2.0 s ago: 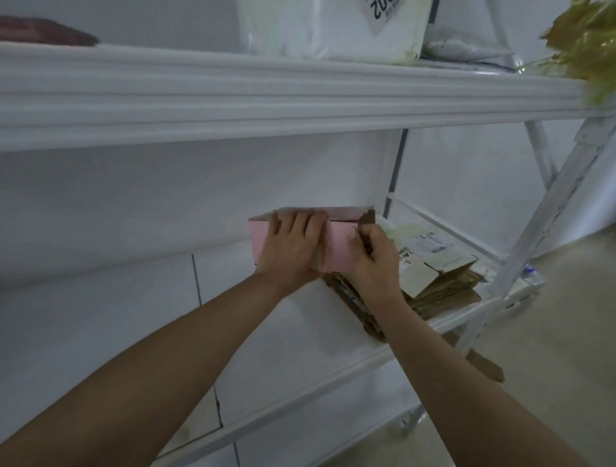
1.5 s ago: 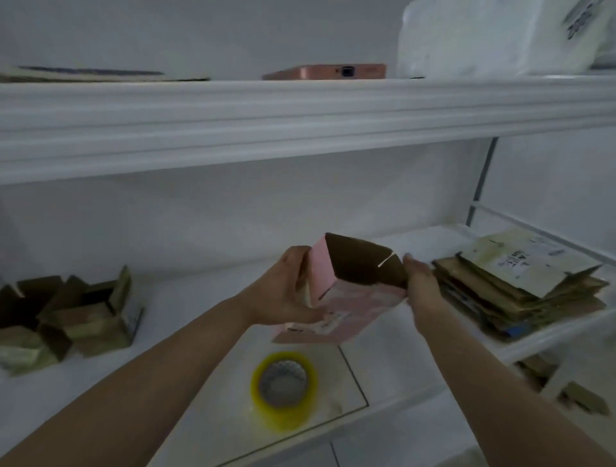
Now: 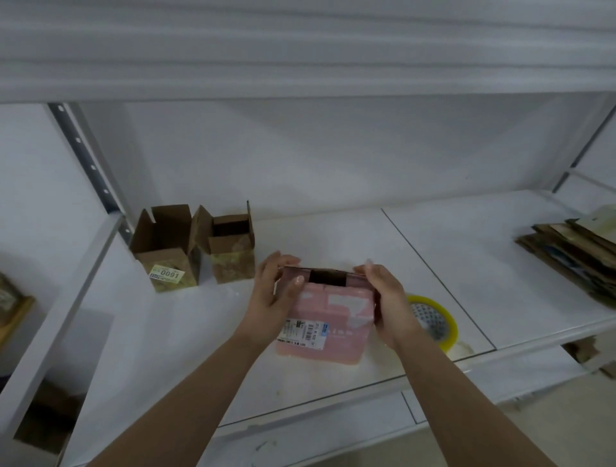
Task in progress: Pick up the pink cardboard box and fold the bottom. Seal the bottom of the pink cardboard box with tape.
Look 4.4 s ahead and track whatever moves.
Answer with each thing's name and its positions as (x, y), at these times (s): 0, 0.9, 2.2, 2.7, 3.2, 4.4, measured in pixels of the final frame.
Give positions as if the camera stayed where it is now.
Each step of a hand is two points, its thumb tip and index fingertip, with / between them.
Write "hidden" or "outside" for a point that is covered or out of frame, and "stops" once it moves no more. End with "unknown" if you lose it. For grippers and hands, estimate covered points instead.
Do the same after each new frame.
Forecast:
pink cardboard box: (325, 316) (334, 319) (332, 328) (331, 319) (327, 324) (326, 322)
yellow tape roll: (429, 324) (423, 324) (341, 271) (347, 258) (337, 264) (333, 274)
left hand: (303, 275)/(298, 263) (334, 286)/(333, 257) (308, 262)/(314, 250) (302, 251)/(307, 268) (292, 252)/(304, 275) (264, 281)/(273, 270)
right hand: (361, 260)/(353, 275) (402, 347)/(394, 306) (320, 304)/(331, 259) (322, 261)/(335, 253) (335, 241)/(340, 255) (304, 231)/(310, 245)

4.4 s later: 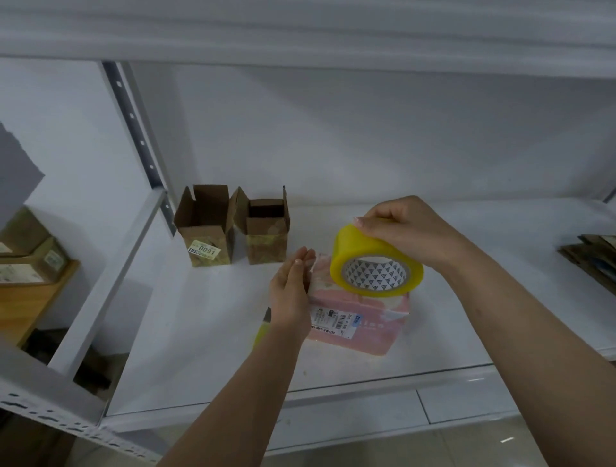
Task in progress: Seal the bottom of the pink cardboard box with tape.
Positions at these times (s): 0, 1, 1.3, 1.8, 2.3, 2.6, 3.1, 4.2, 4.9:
yellow tape roll: (375, 262) (372, 259) (372, 261) (371, 259) (395, 261) (481, 306) (442, 331) (431, 331) (432, 332)
yellow utility knife: (262, 333) (262, 333) (262, 333) (262, 333) (262, 333) (262, 333) (262, 333) hidden (424, 257)
left hand: (300, 264)/(309, 254) (310, 268)/(332, 283) (306, 288)/(319, 285) (373, 306)/(359, 253) (364, 311)/(350, 255) (364, 312)/(349, 256) (372, 317)/(356, 244) (263, 322)/(262, 314) (418, 253)/(408, 282)
right hand: (350, 217)/(353, 232) (344, 212)/(352, 229) (345, 212)/(354, 231) (349, 211)/(347, 215) (372, 212)/(398, 239) (429, 259)/(474, 281) (406, 280)/(440, 312) (406, 282)/(431, 315) (414, 294)/(425, 316)

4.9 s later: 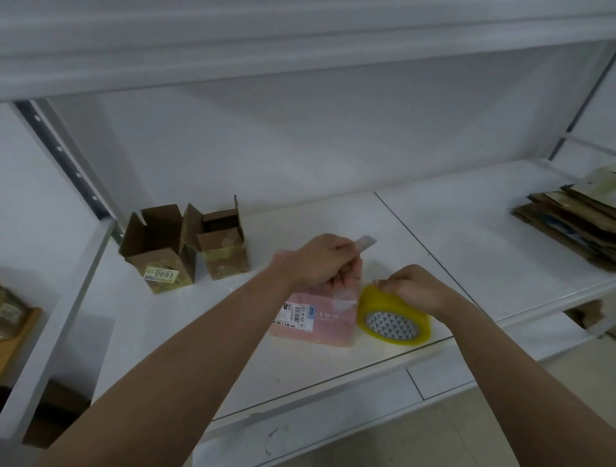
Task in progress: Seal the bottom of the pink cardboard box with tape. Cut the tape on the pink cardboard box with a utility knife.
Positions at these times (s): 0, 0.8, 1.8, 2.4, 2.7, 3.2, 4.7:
pink cardboard box: (318, 304) (318, 304) (302, 288) (317, 298) (318, 298) (318, 298) (311, 285)
yellow tape roll: (394, 316) (426, 320) (418, 318) (413, 302) (411, 293) (398, 278) (383, 313)
yellow utility knife: (354, 248) (382, 276) (373, 250) (336, 273) (340, 232) (302, 231) (271, 319)
left hand: (363, 242)/(358, 273) (368, 271)/(354, 287) (352, 274)/(352, 253) (339, 301)/(338, 275) (382, 231)/(365, 244) (329, 239)/(313, 258) (288, 311)/(294, 341)
right hand: (372, 282)/(386, 301) (392, 278)/(385, 284) (412, 268)/(401, 270) (391, 253)/(385, 256) (379, 242)/(368, 245) (393, 222)/(377, 239) (331, 280)/(353, 284)

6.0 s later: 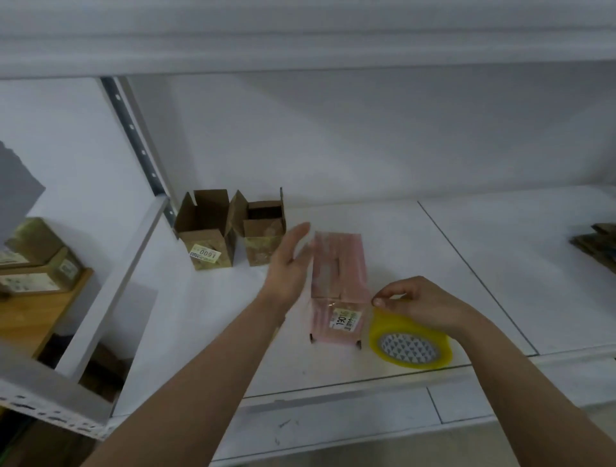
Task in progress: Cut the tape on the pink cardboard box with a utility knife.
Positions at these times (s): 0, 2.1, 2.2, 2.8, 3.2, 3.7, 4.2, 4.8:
yellow tape roll: (410, 339) (431, 337) (431, 338) (448, 361) (454, 346) (440, 330) (435, 324) (466, 313)
yellow utility knife: hidden hidden (383, 293) (363, 251) (377, 260) (396, 261) (401, 256) (368, 227)
right hand: (373, 299)/(369, 302) (395, 288)/(386, 289) (396, 287)/(386, 289) (421, 308)/(421, 318) (428, 288)/(419, 289) (425, 276)/(412, 272) (426, 273)/(424, 258) (451, 256)/(457, 271)

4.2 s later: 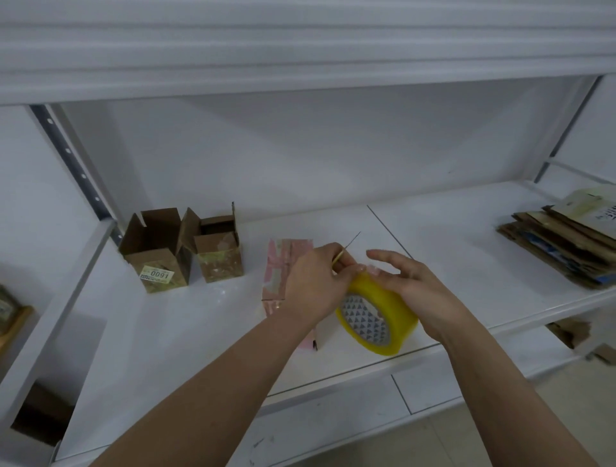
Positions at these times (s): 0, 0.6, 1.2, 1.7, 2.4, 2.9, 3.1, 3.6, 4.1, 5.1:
pink cardboard box: (284, 287) (295, 296) (291, 305) (297, 292) (291, 295) (291, 295) (291, 295) (291, 295) (286, 290) (295, 287)
yellow tape roll: (375, 313) (404, 300) (399, 300) (399, 306) (374, 318) (409, 314) (395, 320) (389, 313) (366, 334) (366, 334)
yellow utility knife: (341, 254) (313, 232) (323, 262) (326, 283) (332, 242) (256, 258) (244, 278) (243, 294) (253, 307) (323, 267)
left hand: (360, 262)/(353, 268) (327, 240)/(275, 220) (328, 295)/(319, 249) (317, 299)/(330, 281) (364, 259)/(348, 269) (274, 256)/(270, 276) (261, 274)/(260, 296) (258, 283)/(259, 308) (266, 293)/(264, 326) (326, 261)/(319, 290)
right hand: (363, 267)/(362, 255) (387, 251)/(394, 263) (385, 251)/(392, 265) (376, 255)/(383, 267) (359, 267)/(354, 272) (368, 274)/(377, 282) (354, 280)/(362, 290) (338, 284)/(356, 289) (323, 299)/(339, 306) (342, 303)/(339, 305)

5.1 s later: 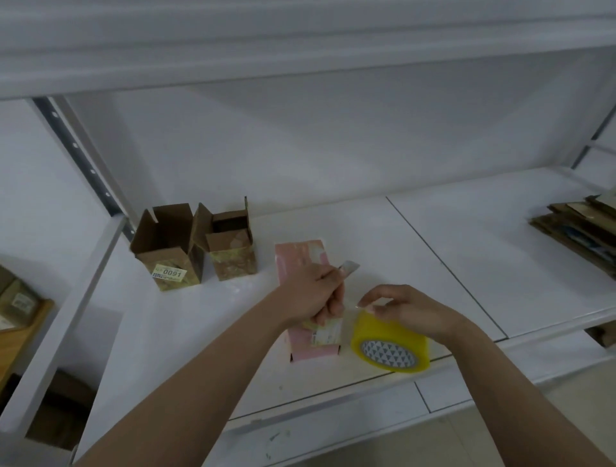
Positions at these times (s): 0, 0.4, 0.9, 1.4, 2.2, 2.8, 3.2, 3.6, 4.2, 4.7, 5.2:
yellow tape roll: (390, 343) (410, 334) (414, 335) (436, 350) (420, 337) (413, 318) (410, 297) (412, 271) (390, 303) (390, 309) (404, 308)
yellow utility knife: (343, 272) (352, 283) (366, 296) (361, 296) (353, 261) (374, 260) (367, 238) (361, 247) (230, 298) (229, 311) (229, 273)
left hand: (346, 264)/(339, 296) (352, 279)/(343, 305) (359, 288)/(348, 304) (367, 287)/(343, 310) (359, 291)/(347, 267) (403, 274)/(391, 279) (396, 244)/(385, 264) (393, 258)/(395, 265) (257, 301)/(260, 301) (242, 307)/(246, 312) (255, 266)/(254, 272)
right hand: (363, 308)/(359, 310) (376, 300)/(377, 303) (380, 291)/(385, 295) (410, 298)/(414, 304) (399, 285)/(405, 293) (403, 259)/(399, 274) (406, 238)/(405, 243) (418, 230)/(417, 231) (388, 287)/(394, 278) (385, 287)/(391, 280) (405, 270)/(408, 268)

